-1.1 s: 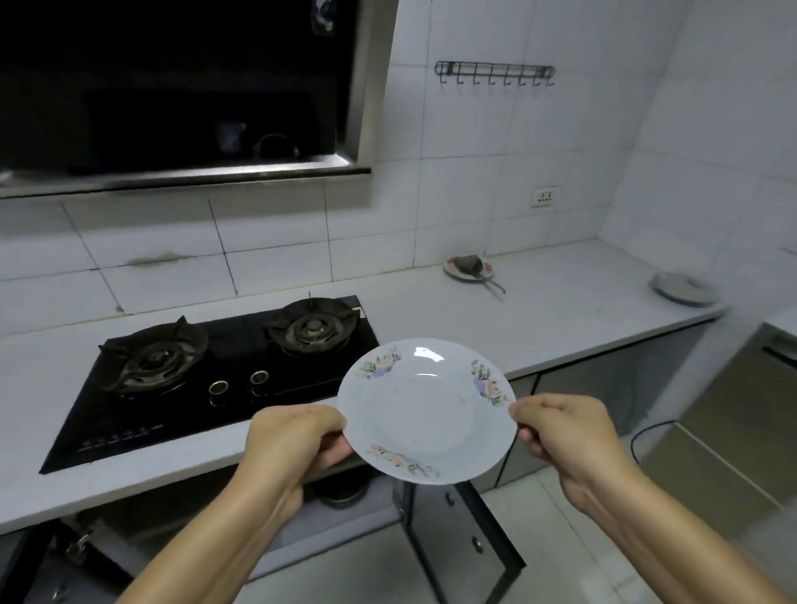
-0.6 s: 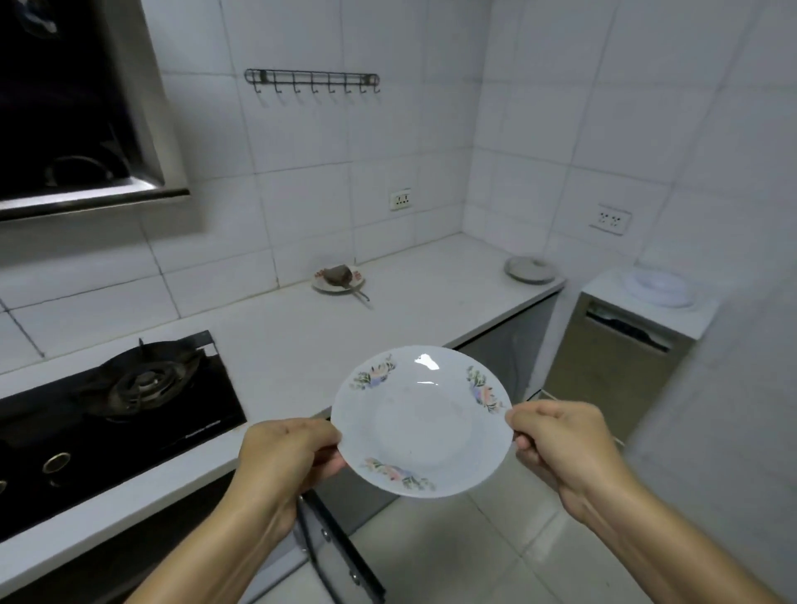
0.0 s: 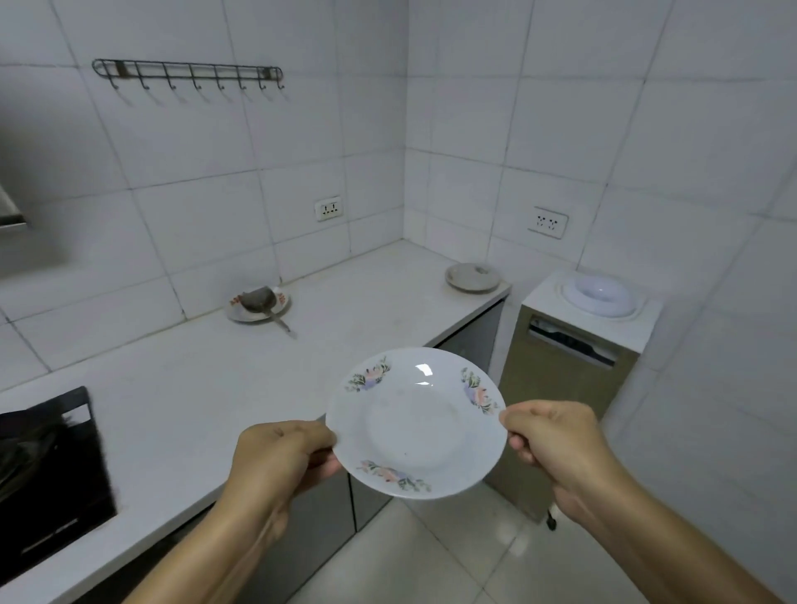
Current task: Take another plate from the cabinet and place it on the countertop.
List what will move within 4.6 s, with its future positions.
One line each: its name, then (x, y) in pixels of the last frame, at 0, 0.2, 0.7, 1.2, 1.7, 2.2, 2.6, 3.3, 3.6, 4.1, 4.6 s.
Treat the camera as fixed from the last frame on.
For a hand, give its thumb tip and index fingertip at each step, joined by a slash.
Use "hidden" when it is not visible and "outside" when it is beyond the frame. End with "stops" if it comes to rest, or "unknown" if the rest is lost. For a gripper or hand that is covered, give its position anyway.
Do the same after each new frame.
white plate with floral rim: (417, 422) (428, 379) (479, 304) (472, 271) (470, 253) (481, 253) (473, 258) (470, 267) stops
left hand: (333, 438)/(341, 442) (353, 390)/(360, 391) (424, 313)/(431, 312) (428, 279)/(433, 278) (434, 257)/(439, 250) (452, 258)/(456, 253) (447, 263)/(452, 253) (447, 269)/(452, 261) (448, 271)/(452, 263) (445, 274)/(446, 271) (445, 274)/(444, 273)
right hand: (504, 423)/(491, 424) (503, 381)/(492, 381) (535, 303)/(530, 304) (517, 270)/(514, 274) (506, 257)/(503, 255) (512, 256)/(509, 254) (501, 264)/(498, 265) (498, 274)/(496, 278) stops

